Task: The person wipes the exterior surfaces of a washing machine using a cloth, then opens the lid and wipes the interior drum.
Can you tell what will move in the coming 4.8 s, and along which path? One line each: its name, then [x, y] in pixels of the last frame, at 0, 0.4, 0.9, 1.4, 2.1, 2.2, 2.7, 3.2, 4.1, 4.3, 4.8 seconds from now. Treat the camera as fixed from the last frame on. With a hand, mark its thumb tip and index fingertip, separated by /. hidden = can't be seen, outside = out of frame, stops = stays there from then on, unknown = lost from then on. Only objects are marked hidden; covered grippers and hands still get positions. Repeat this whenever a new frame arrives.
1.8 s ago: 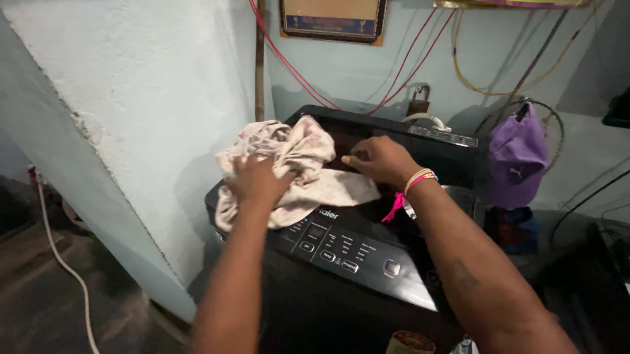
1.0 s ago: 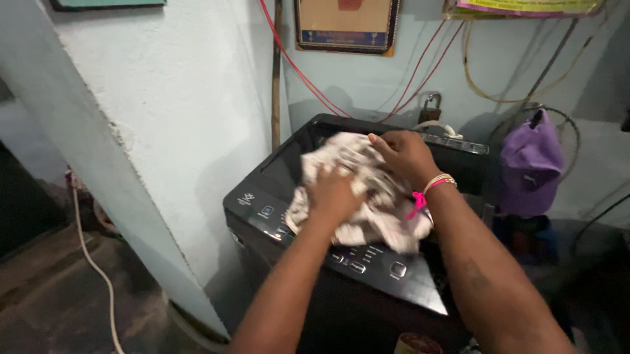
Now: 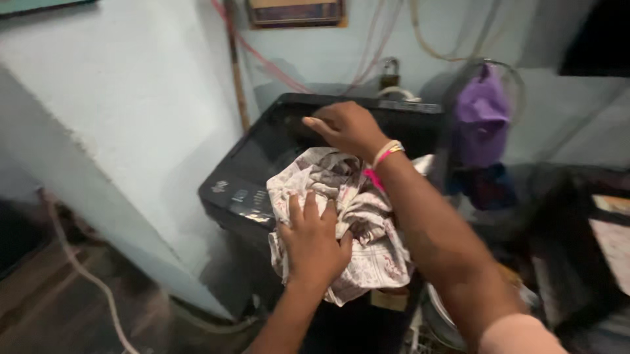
white cloth with pink print: [343, 218] [405, 226] [453, 276] [470, 167] [442, 258] [432, 290] [440, 163] [436, 239] [443, 224] [434, 251] [424, 287]
left hand: [348, 238]/[330, 204] [390, 275]/[391, 225] [505, 323]/[508, 281] [441, 285]/[440, 252] [437, 269]/[415, 233] [436, 270]/[416, 236] [435, 271]/[411, 237] [434, 265]/[414, 234] stops
right hand: [305, 123]/[314, 122] [389, 290]/[396, 220] [412, 300]/[435, 265] [435, 186]/[454, 169] [442, 240]/[459, 231] [443, 246]/[460, 238] [455, 189]/[469, 188] [437, 257]/[449, 258] [432, 207]/[442, 217] [427, 231]/[439, 236] [415, 303]/[423, 289]

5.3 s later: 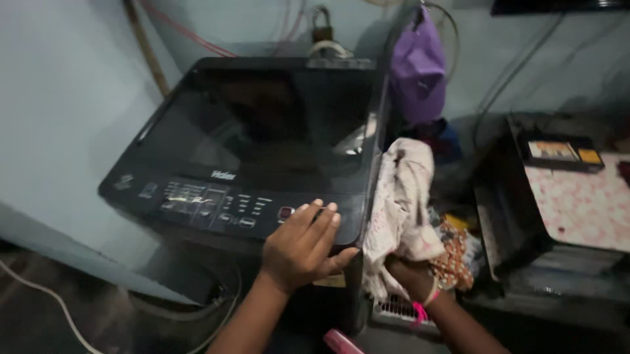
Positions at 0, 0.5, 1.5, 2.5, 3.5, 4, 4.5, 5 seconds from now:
white cloth with pink print: [402, 208] [353, 116] [278, 130] [216, 188] [215, 186] [166, 168] [196, 183] [283, 205]
left hand: [358, 244]/[334, 216] [342, 250]/[329, 218] [321, 263]/[305, 243] [172, 230]/[142, 195] [190, 227]/[169, 190] [137, 209]/[119, 186] [168, 243]/[164, 224] [230, 270]/[219, 230]
right hand: [384, 252]/[384, 238] [355, 145]/[363, 122] [292, 148]/[301, 135] [197, 231]/[208, 217] [233, 216]/[234, 202] [158, 202]/[147, 187] [181, 234]/[173, 229] [333, 226]/[325, 202]

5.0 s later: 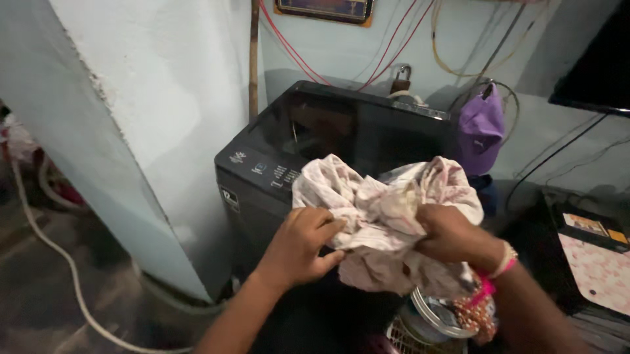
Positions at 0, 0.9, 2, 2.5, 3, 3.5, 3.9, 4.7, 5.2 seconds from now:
white cloth with pink print: [386, 218] [308, 121] [383, 260] [443, 205] [419, 140] [469, 73] [383, 60] [470, 144] [363, 141]
black glass washing machine lid: [349, 138] [349, 138] [356, 142] [344, 70] [396, 16] [402, 12] [416, 13] [400, 17] [397, 2]
left hand: [343, 259]/[343, 223] [284, 158]/[275, 123] [271, 141]/[266, 145] [249, 42]/[263, 50] outside outside outside outside outside
right hand: [415, 247]/[409, 226] [333, 122]/[334, 114] [401, 289]/[424, 269] [430, 236]/[447, 230] [415, 144]/[428, 138] [450, 83]/[461, 76] [348, 74]/[360, 62] [435, 154]/[443, 144] [354, 141]/[360, 128]

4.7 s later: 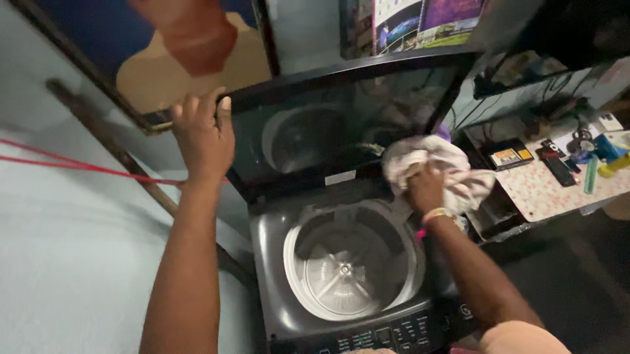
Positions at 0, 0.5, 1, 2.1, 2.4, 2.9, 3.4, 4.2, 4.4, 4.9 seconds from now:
white cloth with pink print: [433, 172] [337, 216] [296, 272] [285, 218] [346, 200] [413, 229] [330, 300] [415, 214] [373, 209] [333, 280]
black glass washing machine lid: [340, 126] [341, 122] [336, 129] [345, 122] [345, 121] [346, 126] [347, 124] [353, 126] stops
left hand: [229, 101]/[223, 91] [225, 116]/[218, 103] [229, 124]/[220, 110] [232, 114]/[221, 96] [230, 111]/[220, 93] [235, 112]/[224, 94] [234, 112]/[222, 96] [241, 123]/[228, 106] stops
right hand: [406, 193]/[408, 178] [328, 220]/[325, 203] [296, 280]/[302, 264] [278, 234]/[272, 225] [336, 214]/[331, 208] [402, 240]/[406, 226] [339, 311]/[344, 294] [410, 209]/[419, 197] [374, 201]/[381, 198] [337, 288]/[334, 281]

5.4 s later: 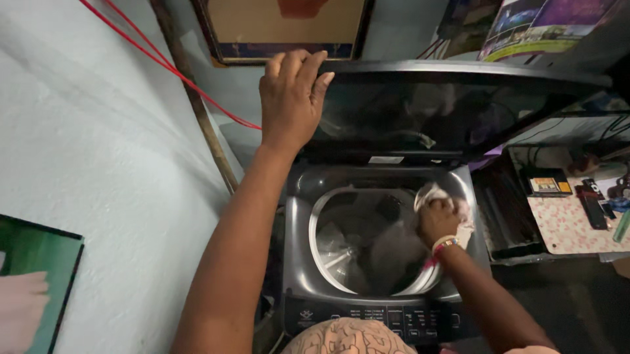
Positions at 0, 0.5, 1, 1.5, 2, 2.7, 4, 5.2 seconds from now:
white cloth with pink print: [438, 216] [331, 219] [446, 277] [434, 322] [459, 271] [348, 184] [440, 273] [392, 266]
right hand: [421, 222]/[424, 215] [332, 233]/[331, 225] [457, 263]/[448, 244] [518, 240]/[522, 223] [503, 212]/[507, 200] [359, 181]/[361, 173] [422, 267]/[428, 262] [401, 257]/[405, 248]

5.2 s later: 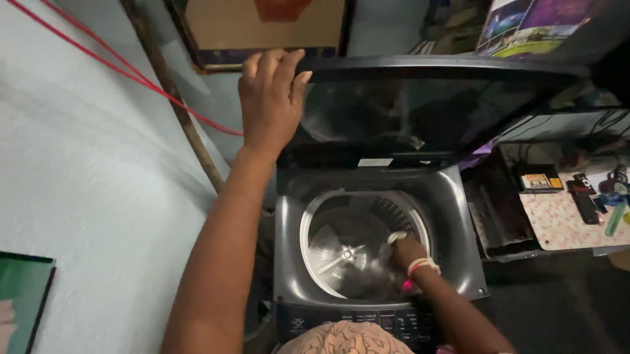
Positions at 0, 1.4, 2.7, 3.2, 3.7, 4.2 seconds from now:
white cloth with pink print: [384, 265] [477, 128] [533, 120] [310, 139] [453, 147] [387, 175]
black glass washing machine lid: [406, 112] [413, 112] [410, 115] [418, 109] [403, 112] [411, 114]
left hand: [310, 75]/[300, 52] [311, 66]/[304, 47] [316, 67]/[306, 45] stops
right hand: [393, 257]/[397, 247] [484, 141]/[502, 121] [522, 141]/[552, 127] [308, 155]/[302, 143] [445, 169]/[459, 154] [387, 174]/[400, 158]

